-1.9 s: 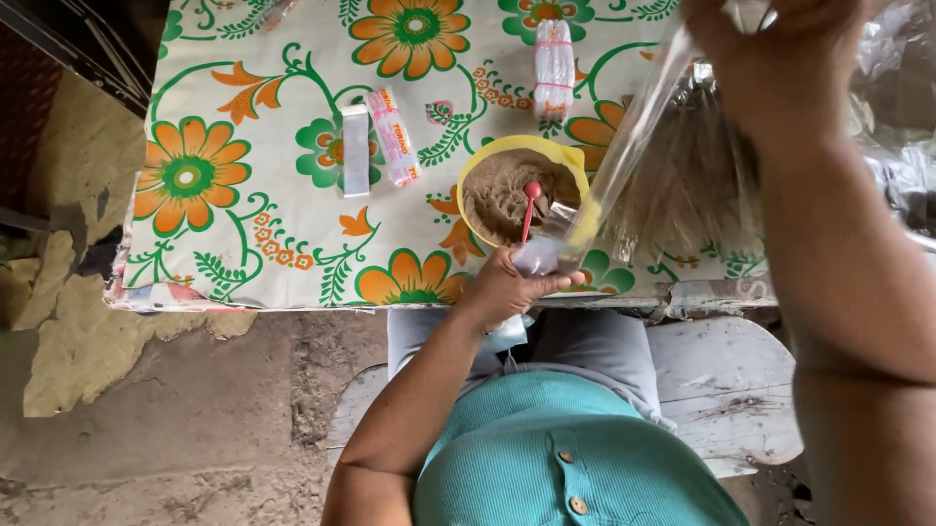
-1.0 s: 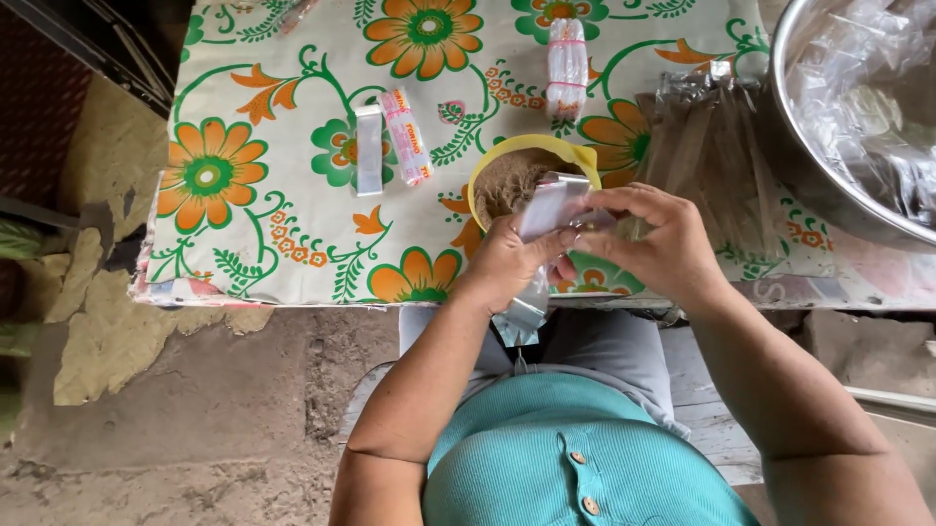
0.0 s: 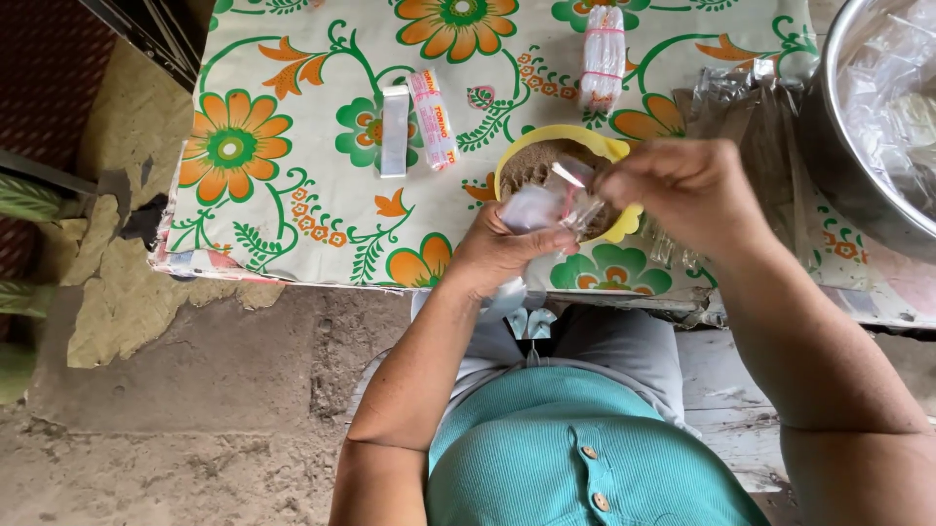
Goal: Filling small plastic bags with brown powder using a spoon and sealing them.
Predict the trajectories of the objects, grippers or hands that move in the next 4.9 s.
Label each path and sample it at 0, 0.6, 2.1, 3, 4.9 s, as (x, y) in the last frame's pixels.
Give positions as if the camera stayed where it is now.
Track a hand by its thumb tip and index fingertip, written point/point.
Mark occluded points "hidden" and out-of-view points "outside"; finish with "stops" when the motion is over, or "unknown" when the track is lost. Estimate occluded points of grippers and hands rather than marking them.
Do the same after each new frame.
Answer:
small red plastic spoon: (570, 196) (570, 196) (547, 184) (566, 174) hidden
stack of empty narrow plastic bags: (519, 245) (494, 243) (454, 248) (479, 239) (524, 237)
narrow clear plastic bag: (576, 209) (527, 213) (487, 241) (516, 235) (623, 133)
left hand: (574, 238)/(570, 225) (543, 236)/(531, 228) (501, 245)/(488, 237) (529, 242)/(515, 223) (579, 237)/(576, 212)
right hand: (606, 196)/(600, 185) (590, 199)/(587, 187) (555, 171)/(549, 157) (576, 154)/(577, 142) unknown

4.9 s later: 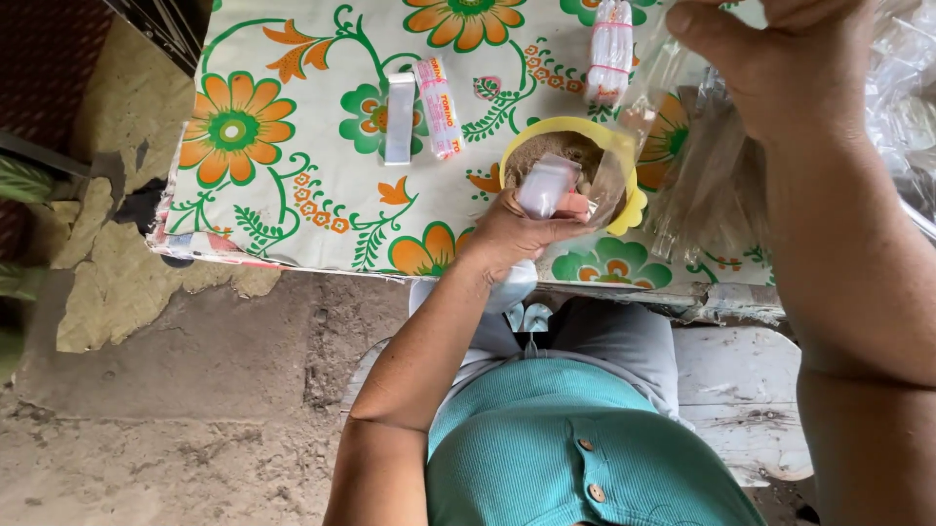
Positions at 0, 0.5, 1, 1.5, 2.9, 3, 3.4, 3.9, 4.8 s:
small red plastic spoon: hidden hidden (572, 185) (572, 185) (572, 185) (572, 185) (572, 185) (572, 185) (559, 169)
stack of empty narrow plastic bags: (529, 226) (568, 212) (537, 230) (530, 233) (470, 229) (467, 234) (498, 230) (497, 230) (447, 236)
narrow clear plastic bag: hidden hidden hidden hidden (547, 220) (545, 224) (536, 206) (536, 205) (481, 216)
left hand: (584, 227)/(582, 203) (618, 203)/(624, 192) (586, 226)/(585, 219) (571, 216)/(581, 208) (458, 164)/(487, 191) (467, 165)/(483, 192) (551, 208)/(553, 199) (553, 214)/(544, 200) (492, 218)/(482, 216)

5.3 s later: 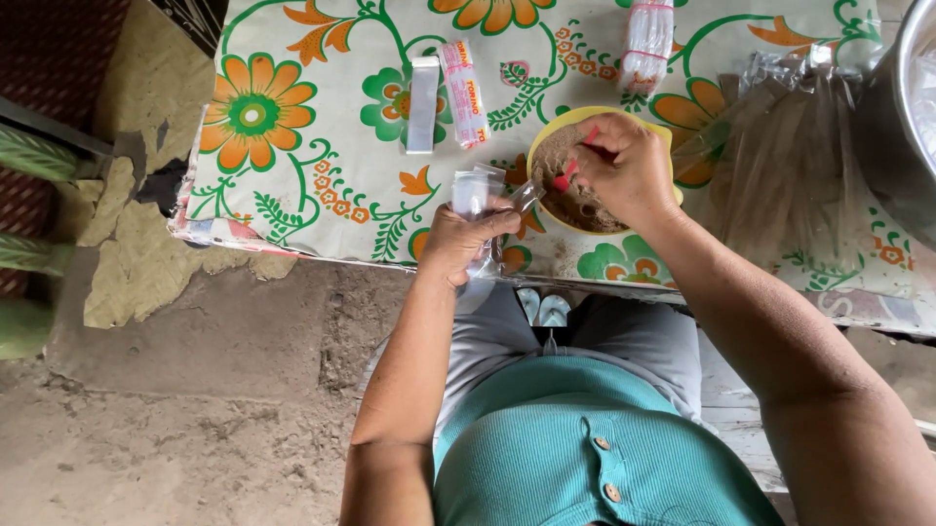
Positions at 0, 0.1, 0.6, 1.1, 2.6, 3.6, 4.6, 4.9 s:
small red plastic spoon: (573, 165) (571, 170) (589, 157) (580, 176) (598, 189) stops
stack of empty narrow plastic bags: (471, 234) (473, 232) (484, 230) (505, 221) (577, 251) (557, 233) (533, 229) (506, 226)
narrow clear plastic bag: (510, 213) (514, 214) (529, 212) (544, 207) hidden hidden hidden hidden
left hand: (522, 219)/(507, 211) (522, 219)/(508, 210) (540, 221)/(524, 206) (566, 214)/(552, 192) (629, 259)/(631, 242) (581, 202)/(612, 202) (558, 177)/(574, 196) (556, 171)/(555, 184)
right hand: (578, 153)/(579, 132) (578, 158)/(580, 137) (602, 136)/(608, 123) (599, 149)/(606, 128) unknown

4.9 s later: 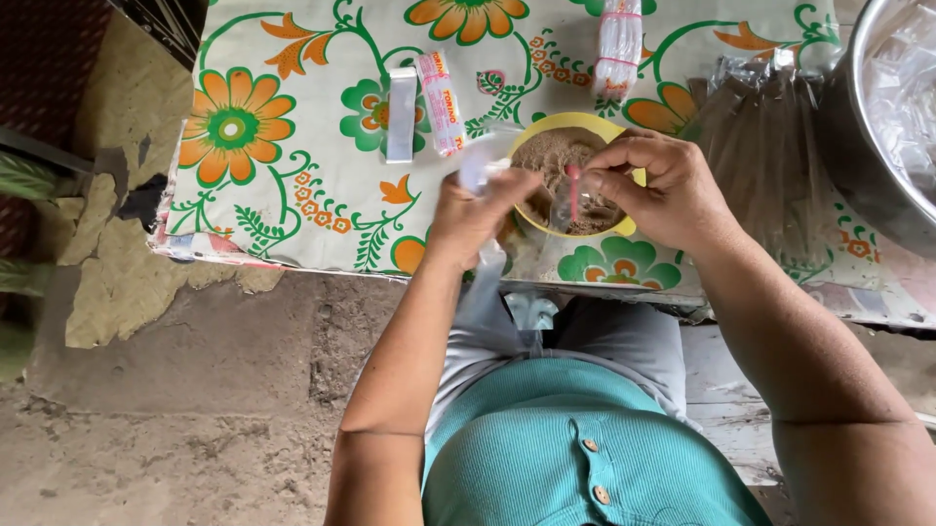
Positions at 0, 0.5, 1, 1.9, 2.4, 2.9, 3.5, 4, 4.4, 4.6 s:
small red plastic spoon: (573, 193) (573, 193) (573, 193) (541, 155) (580, 145) (591, 150) (585, 166) (599, 162) (626, 134) (602, 164)
stack of empty narrow plastic bags: (483, 226) (500, 224) (487, 228) (452, 230) (467, 222) (486, 219) (501, 212) (506, 217) stops
narrow clear plastic bag: (560, 212) (545, 205) (530, 206) (487, 213) (508, 209) (527, 210) (536, 204) (537, 212) (540, 201) (550, 196)
left hand: (528, 171)/(529, 184) (565, 210)/(550, 203) (537, 215)/(520, 212) (499, 221)/(480, 217) (520, 223)/(499, 212) (540, 221)/(516, 206) (556, 212)/(544, 192) (562, 208)/(549, 203) (556, 209)/(549, 192) (560, 208)/(556, 198)
right hand: (585, 175)/(586, 166) (589, 173)/(582, 155) (594, 173)/(587, 164) (540, 142)/(542, 128) (589, 124)/(589, 107) (599, 129)/(594, 115) (588, 154)/(597, 118) (617, 135)/(623, 111) (652, 114)/(651, 97) (583, 188)/(589, 152)

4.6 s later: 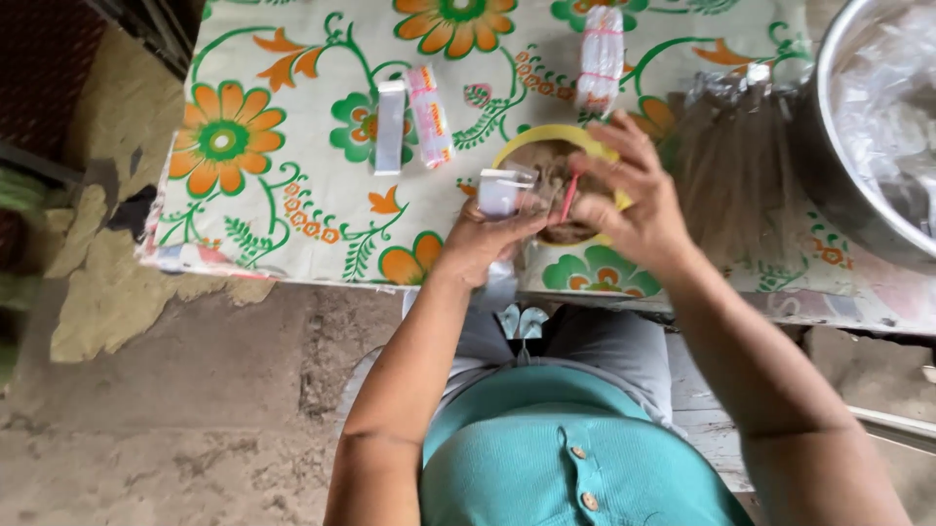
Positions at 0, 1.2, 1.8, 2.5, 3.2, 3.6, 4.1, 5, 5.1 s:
stack of empty narrow plastic bags: (499, 231) (543, 274) (549, 259) (550, 232) (532, 237) (522, 243) (339, 161) (497, 224) (500, 228)
narrow clear plastic bag: (537, 206) hidden (685, 152) hidden hidden hidden hidden hidden hidden
narrow clear plastic bag: hidden hidden hidden (587, 192) (583, 206) (581, 200) (564, 226) (553, 207) (549, 212)
left hand: (546, 218)/(543, 208) (594, 280)/(598, 260) (594, 263)/(600, 247) (577, 214)/(595, 199) (571, 216)/(588, 190) (558, 221)/(574, 206) (347, 119)/(379, 161) (562, 222)/(552, 216) (563, 221)/(556, 212)

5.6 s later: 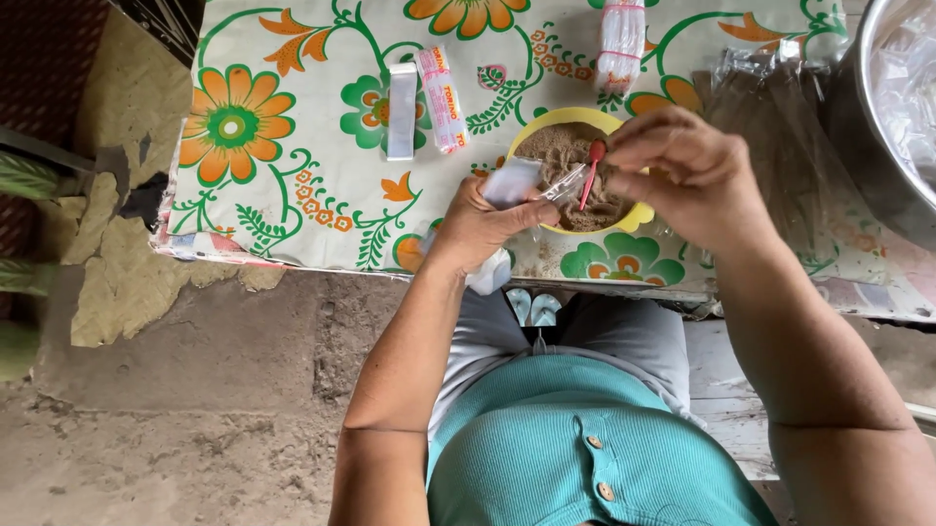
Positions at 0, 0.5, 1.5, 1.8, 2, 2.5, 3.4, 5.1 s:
small red plastic spoon: (591, 169) (590, 184) (551, 138) (545, 153) (550, 149) (553, 155) (580, 152) (585, 172)
stack of empty narrow plastic bags: (496, 216) (491, 219) (449, 229) (449, 232) (448, 232) (451, 227) (482, 218) (555, 250)
narrow clear plastic bag: (554, 193) (547, 196) (498, 207) (499, 206) (498, 205) (499, 201) (534, 196) hidden
left hand: (552, 215)/(543, 207) (546, 219)/(527, 208) (497, 220)/(485, 215) (504, 226)/(485, 214) (505, 225)/(486, 211) (505, 222)/(487, 205) (544, 219)/(525, 191) (603, 238)/(615, 235)
right hand: (609, 177)/(612, 165) (596, 188)/(598, 175) (571, 112)/(570, 103) (562, 127)/(562, 120) (573, 122)/(574, 116) (575, 128)/(577, 118) (605, 122)/(605, 113) unknown

